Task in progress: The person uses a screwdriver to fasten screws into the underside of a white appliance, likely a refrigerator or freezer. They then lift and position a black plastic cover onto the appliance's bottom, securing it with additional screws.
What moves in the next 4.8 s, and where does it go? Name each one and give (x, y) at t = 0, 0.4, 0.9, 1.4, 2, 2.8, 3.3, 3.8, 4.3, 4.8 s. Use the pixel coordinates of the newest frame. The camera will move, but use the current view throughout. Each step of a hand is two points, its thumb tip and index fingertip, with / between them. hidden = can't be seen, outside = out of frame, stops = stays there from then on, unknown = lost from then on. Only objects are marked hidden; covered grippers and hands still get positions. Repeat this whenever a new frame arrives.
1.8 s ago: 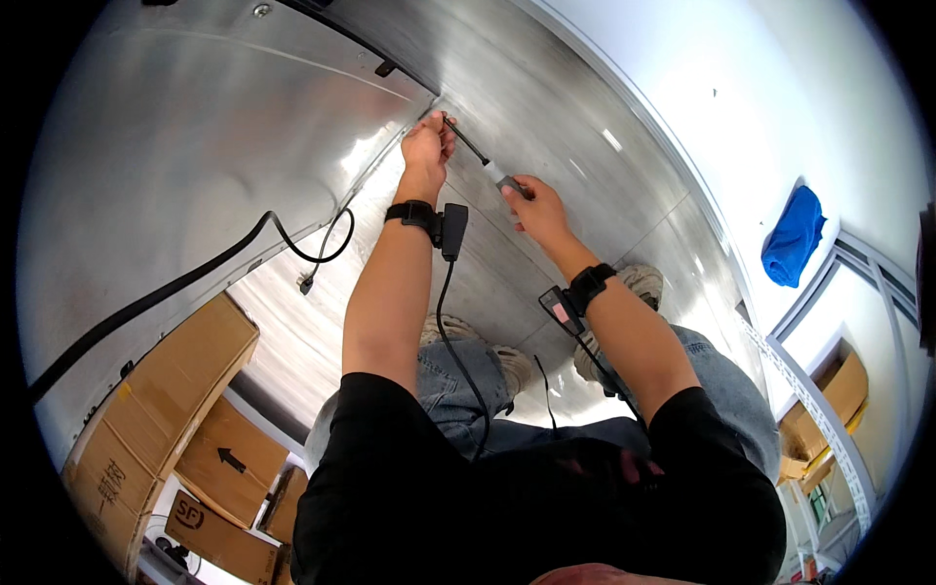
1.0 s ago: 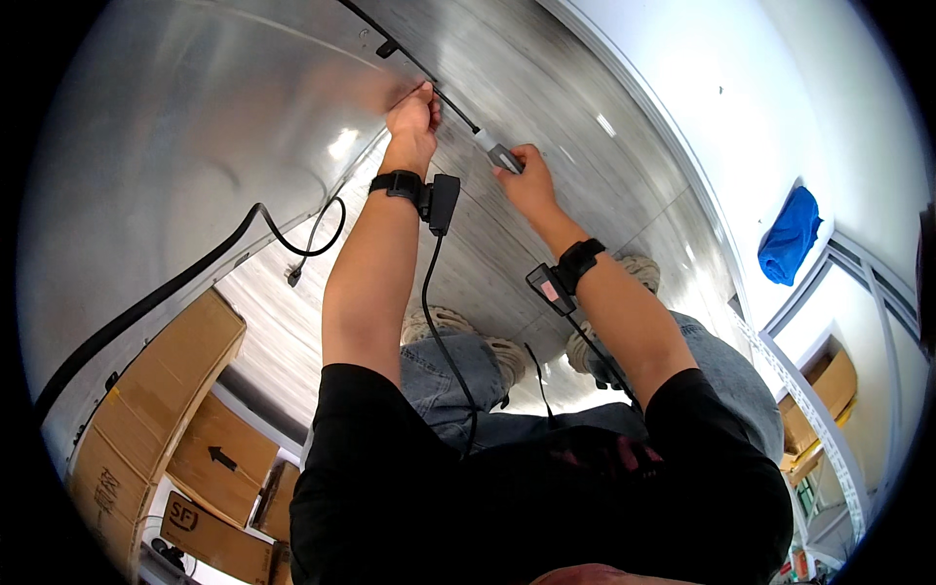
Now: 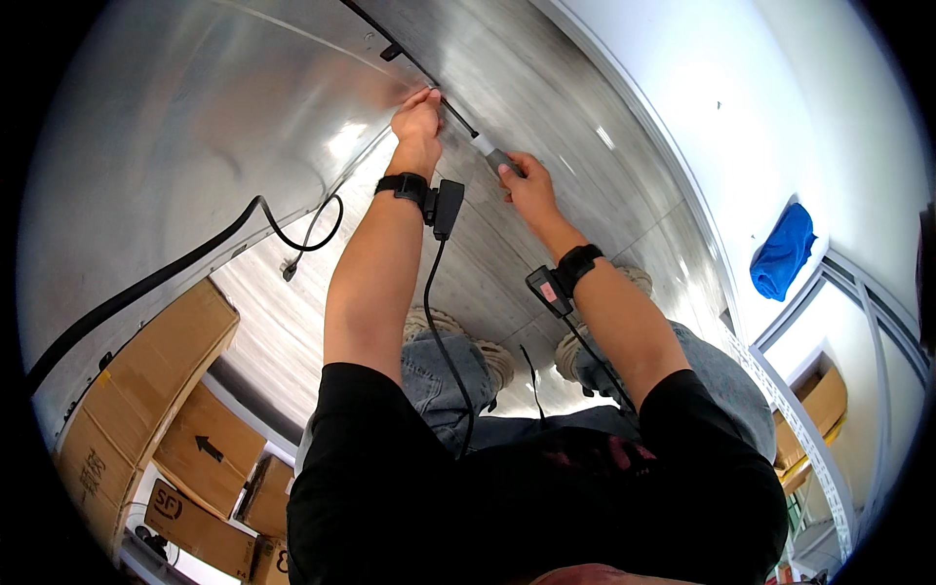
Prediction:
left hand: (437, 93)/(432, 89) (445, 98)/(450, 95) (451, 103)/(461, 103) (456, 104)/(465, 106) (455, 105)/(467, 108) (488, 131)/(488, 122) stops
right hand: (499, 165)/(505, 162) (493, 164)/(497, 165) (499, 160)/(498, 168) (505, 155)/(504, 165) (498, 152)/(505, 158) (500, 152)/(497, 168) (502, 148)/(496, 164) (503, 149)/(500, 170) (510, 144)/(498, 160) (514, 144)/(506, 158)

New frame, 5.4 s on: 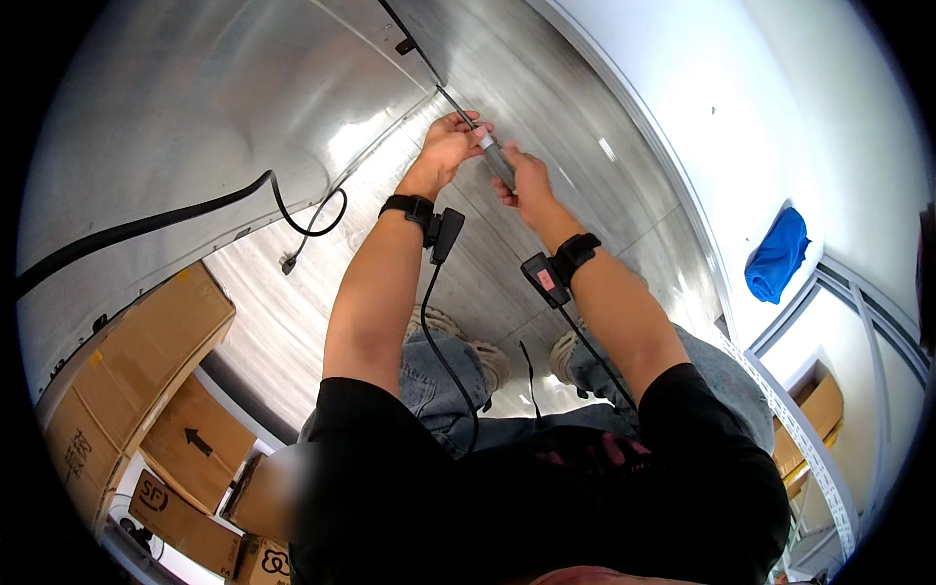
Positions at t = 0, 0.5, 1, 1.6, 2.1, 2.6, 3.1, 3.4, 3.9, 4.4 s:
gray-handled screwdriver: (484, 140) (483, 139) (491, 155) (572, 136) (618, 78) (615, 82) (771, 135) (797, 159) (761, 138) (582, 101)
small metal screw: (714, 110) (714, 110) (714, 110) (714, 110) (714, 110) (714, 110) (714, 110) (699, 109) (636, 57) outside
left hand: (487, 125)/(482, 119) (487, 128)/(483, 117) (491, 140)/(486, 131) (591, 126)/(583, 124) (611, 75)/(600, 60) (580, 52)/(577, 52) (695, 109)/(685, 100) (697, 111)/(686, 98) (674, 93)/(672, 89) outside
right hand: (509, 146)/(503, 163) (500, 152)/(497, 169) (492, 180)/(516, 169) (561, 166)/(574, 165) (612, 111)/(610, 121) (624, 123)/(610, 135) (766, 164)/(744, 169) (790, 175)/(779, 186) (760, 170)/(739, 175) (644, 191)/(641, 137)

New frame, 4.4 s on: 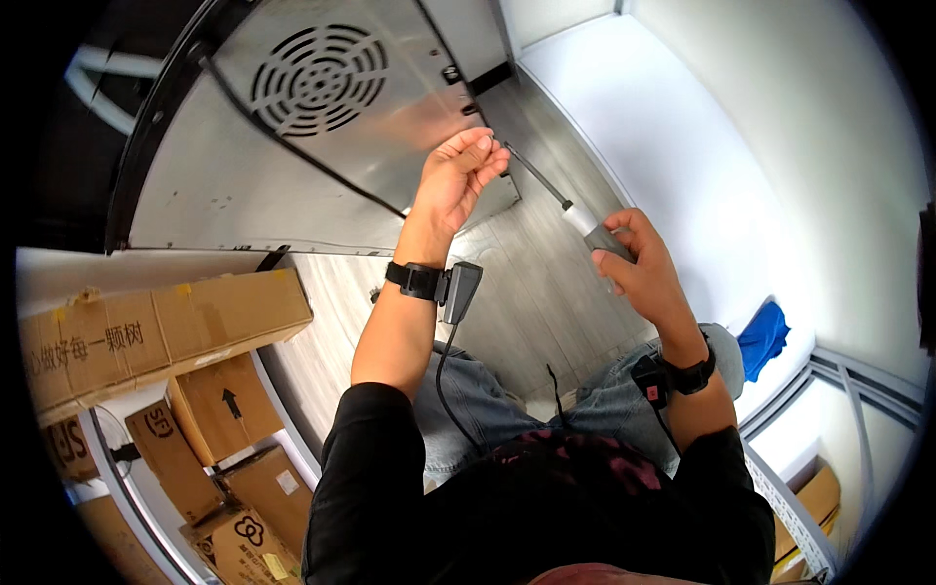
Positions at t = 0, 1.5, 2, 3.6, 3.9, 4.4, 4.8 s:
gray-handled screwdriver: (579, 218) (594, 232) (591, 243) (549, 163) (551, 163) (544, 164) (548, 158)
small metal screw: (499, 140) (482, 164) (477, 168) (457, 53) (452, 52) (437, 57) (438, 55)
left hand: (483, 138)/(492, 135) (477, 155)/(484, 156) (476, 156)/(479, 159) (453, 55)/(472, 54) (465, 62)/(491, 55) (463, 63)/(489, 60) (486, 82)/(511, 84)
right hand: (599, 254)/(606, 234) (625, 275)/(639, 237) (627, 290)/(643, 265) (588, 229)/(602, 199) (580, 232)/(599, 197) (559, 252)/(598, 205) (573, 245)/(608, 209)

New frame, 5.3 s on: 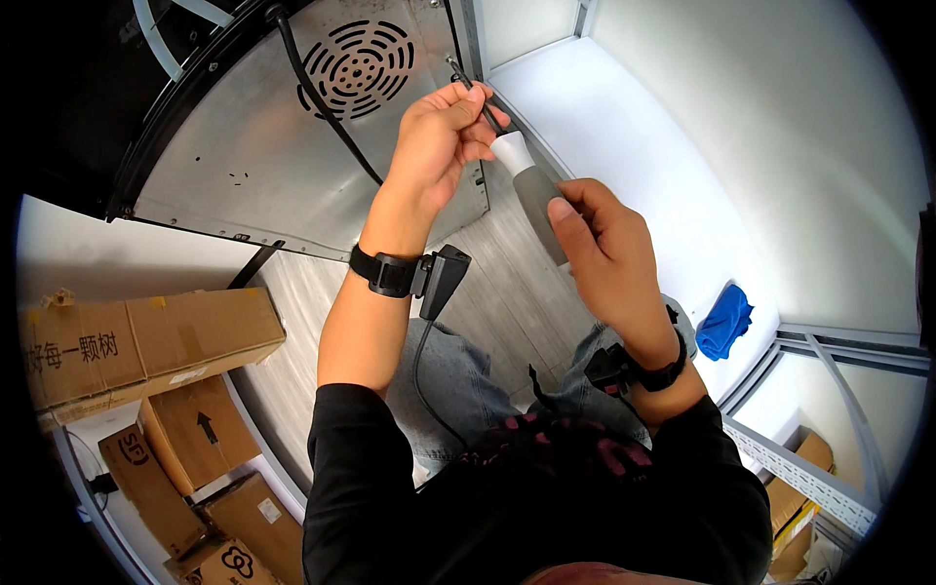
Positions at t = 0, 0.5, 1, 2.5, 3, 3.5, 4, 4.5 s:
left hand: (475, 87)/(492, 96) (485, 92)/(508, 112) (500, 99)/(519, 119) (515, 146)/(522, 127) (513, 135)/(524, 124) (514, 136)/(525, 125) (515, 124)/(527, 114) (513, 130)/(528, 114)
right hand: (542, 221)/(566, 193) (551, 207)/(564, 196) (548, 208)/(568, 187) (528, 246)/(552, 197) (543, 221)/(569, 182) (538, 213)/(567, 184) (541, 207)/(570, 181) (536, 222)/(562, 187)

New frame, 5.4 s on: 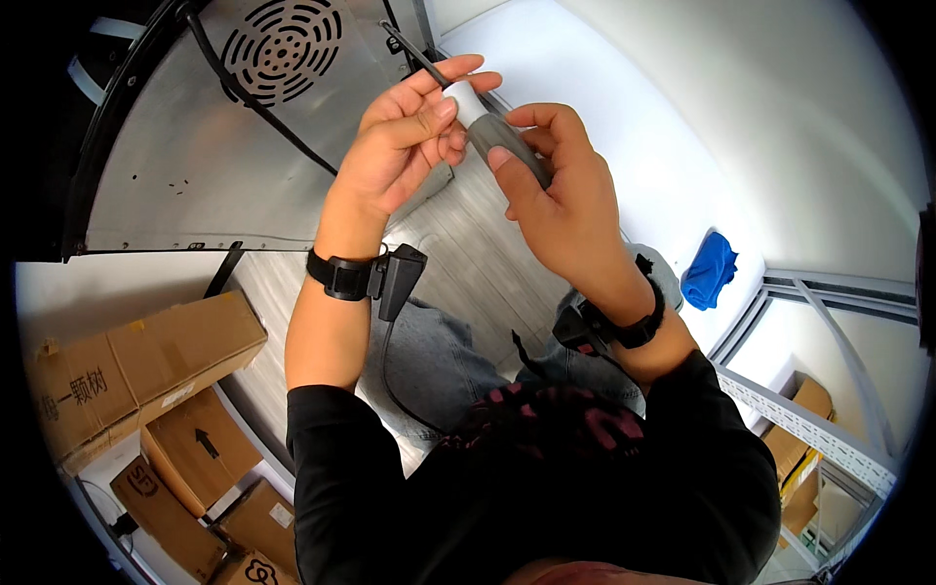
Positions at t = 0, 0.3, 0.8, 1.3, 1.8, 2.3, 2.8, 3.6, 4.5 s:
gray-handled screwdriver: (467, 105) (474, 109) (467, 115) (472, 109) (473, 109) (492, 112) (498, 173) (519, 307) hidden
left hand: (453, 90)/(478, 68) (457, 90)/(472, 72) (456, 91)/(464, 75) (456, 93)/(467, 76) (458, 95)/(469, 78) (466, 81)/(467, 55) (480, 151)/(477, 144) (333, 299)/(387, 274) unknown
right hand: (492, 168)/(517, 127) (491, 170)/(525, 120) (481, 175)/(513, 132) (504, 157)/(531, 121) (491, 168)/(515, 121) (536, 149)/(526, 131) (532, 213)/(538, 180) (612, 416)/(569, 314) unknown

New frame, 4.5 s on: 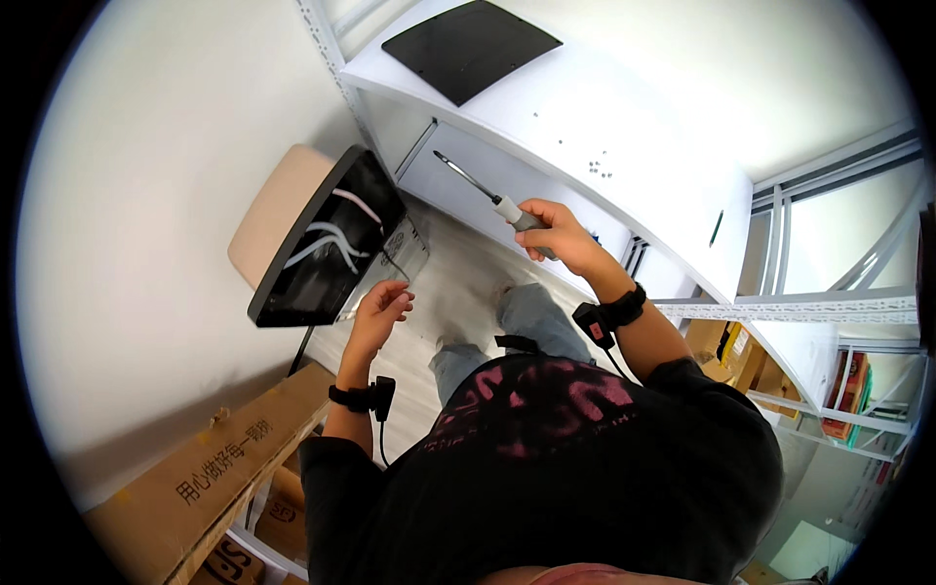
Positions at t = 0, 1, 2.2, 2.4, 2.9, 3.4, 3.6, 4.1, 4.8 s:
gray-handled screwdriver: (506, 209) (526, 91) (537, 53) (530, 43) (464, 125) (491, 220) (478, 203) (434, 171) (427, 174)
black plastic cover: (471, 50) (475, 47) (406, 59) (386, 82) (337, 237) (406, 310) (403, 287) (361, 254) (349, 249)
left hand: (405, 295)/(407, 285) (453, 106)/(441, 120) (390, 164)/(377, 154) (370, 212)/(355, 199) (344, 357)/(337, 354) (379, 372)/(374, 382) (375, 352)/(372, 357) (330, 326)/(326, 328) (318, 318)/(317, 328)
right hand: (521, 236)/(515, 224) (516, 105)/(520, 108) (521, 72)/(524, 63) (513, 62)/(516, 56) (440, 152)/(452, 141) (474, 241)/(478, 226) (462, 224)/(465, 213) (416, 191)/(419, 181) (405, 192)/(409, 180)

